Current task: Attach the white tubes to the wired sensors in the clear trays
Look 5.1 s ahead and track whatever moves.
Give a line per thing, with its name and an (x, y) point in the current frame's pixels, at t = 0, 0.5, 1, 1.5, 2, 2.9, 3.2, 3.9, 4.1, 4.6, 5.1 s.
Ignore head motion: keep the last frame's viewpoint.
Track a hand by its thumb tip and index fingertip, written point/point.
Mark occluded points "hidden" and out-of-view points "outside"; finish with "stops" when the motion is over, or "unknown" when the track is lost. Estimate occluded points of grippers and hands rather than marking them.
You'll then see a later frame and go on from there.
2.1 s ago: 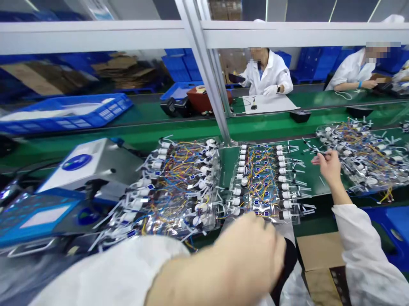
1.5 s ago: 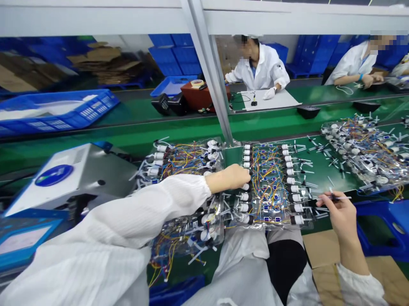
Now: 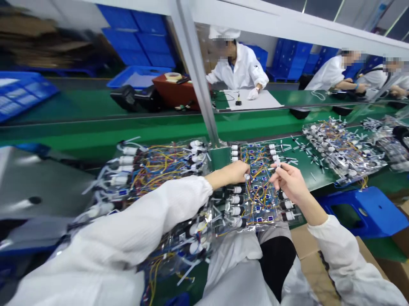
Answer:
white tube with black connector: (279, 168) (252, 160) (248, 172) (250, 170) (251, 170) (260, 171) (258, 172) (257, 176) (256, 176) stops
right hand: (275, 168)/(271, 168) (248, 164)/(248, 165) (245, 172)/(245, 177) (247, 171)/(247, 176) (248, 173)/(250, 180) (252, 172)/(255, 172) (250, 172)/(254, 173) (249, 176)/(253, 177) (250, 178)/(252, 179) (249, 177)/(251, 177) (249, 179)/(249, 175)

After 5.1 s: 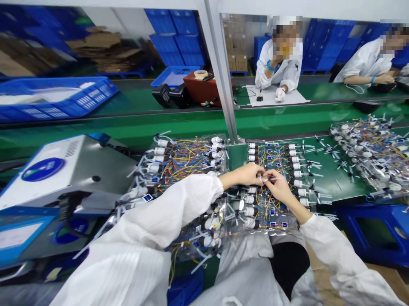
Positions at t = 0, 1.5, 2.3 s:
white cylindrical wired sensor: (263, 178) (250, 181) (250, 181)
left hand: (264, 185)/(264, 180) (255, 174)/(248, 172) (261, 173)/(263, 170)
right hand: (265, 181)/(265, 177) (330, 161)/(326, 162) (314, 169)/(317, 167)

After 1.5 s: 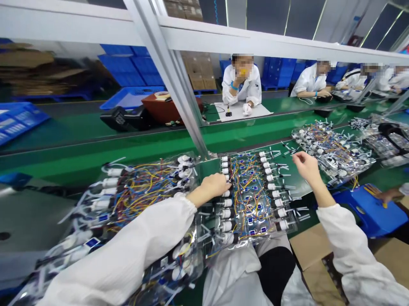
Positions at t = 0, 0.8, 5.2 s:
left hand: (230, 185)/(223, 185) (235, 183)/(237, 180) unknown
right hand: (292, 160)/(289, 161) (285, 169)/(287, 168) (268, 266)/(267, 264)

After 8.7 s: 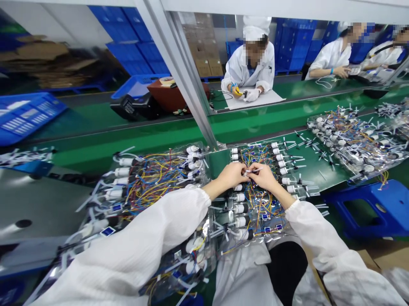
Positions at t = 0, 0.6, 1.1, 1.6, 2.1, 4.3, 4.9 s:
white cylindrical wired sensor: (246, 173) (243, 175) hidden hidden hidden hidden (240, 179)
white cylindrical wired sensor: hidden (236, 164) (237, 164) (237, 164) (240, 167) hidden (246, 167)
left hand: (249, 179)/(247, 174) (237, 154)/(238, 161) (242, 161)/(237, 165) (239, 168)/(233, 172) (237, 167)/(237, 166) unknown
right hand: (248, 173)/(249, 173) (247, 175)/(242, 173) (238, 179)/(235, 178) (237, 181)/(236, 178) (238, 181)/(236, 178) (322, 170)/(319, 169) (315, 149)/(316, 149)

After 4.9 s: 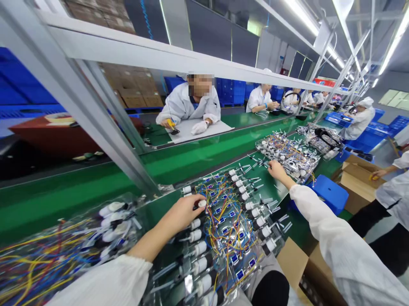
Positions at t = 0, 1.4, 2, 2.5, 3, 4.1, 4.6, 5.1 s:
white tube with black connector: (268, 166) (232, 182) (207, 204) (211, 183) (215, 194) (216, 195) (213, 199) (211, 198)
right hand: (266, 166)/(266, 165) (234, 182)/(231, 181) (207, 217)/(206, 219) (206, 188)/(207, 187) (205, 198)/(209, 196) (207, 200)/(210, 199) (207, 201)/(206, 199) (210, 201)/(205, 201)

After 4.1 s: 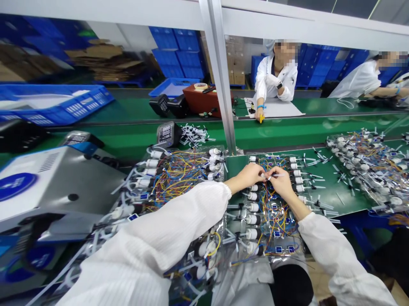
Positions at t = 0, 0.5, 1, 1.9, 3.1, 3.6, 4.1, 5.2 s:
white tube with black connector: (274, 175) (271, 178) (270, 176) (262, 163) hidden hidden hidden hidden
bunch of white tubes with black connectors: (199, 134) (199, 134) (199, 134) (199, 134) (199, 134) (199, 134) (223, 109) (293, 110)
left hand: (265, 180)/(265, 178) (264, 181)/(262, 177) (263, 179)/(262, 177) (262, 178)/(257, 174) (259, 176)/(252, 174) (260, 169)/(260, 167) (263, 171)/(265, 168) (262, 169)/(260, 167)
right hand: (266, 176)/(268, 176) (266, 177)/(265, 175) (268, 178)/(265, 176) (262, 178)/(263, 172) (308, 155)/(305, 158) (280, 138)/(282, 133) (227, 123)/(227, 120) (301, 117)/(304, 115)

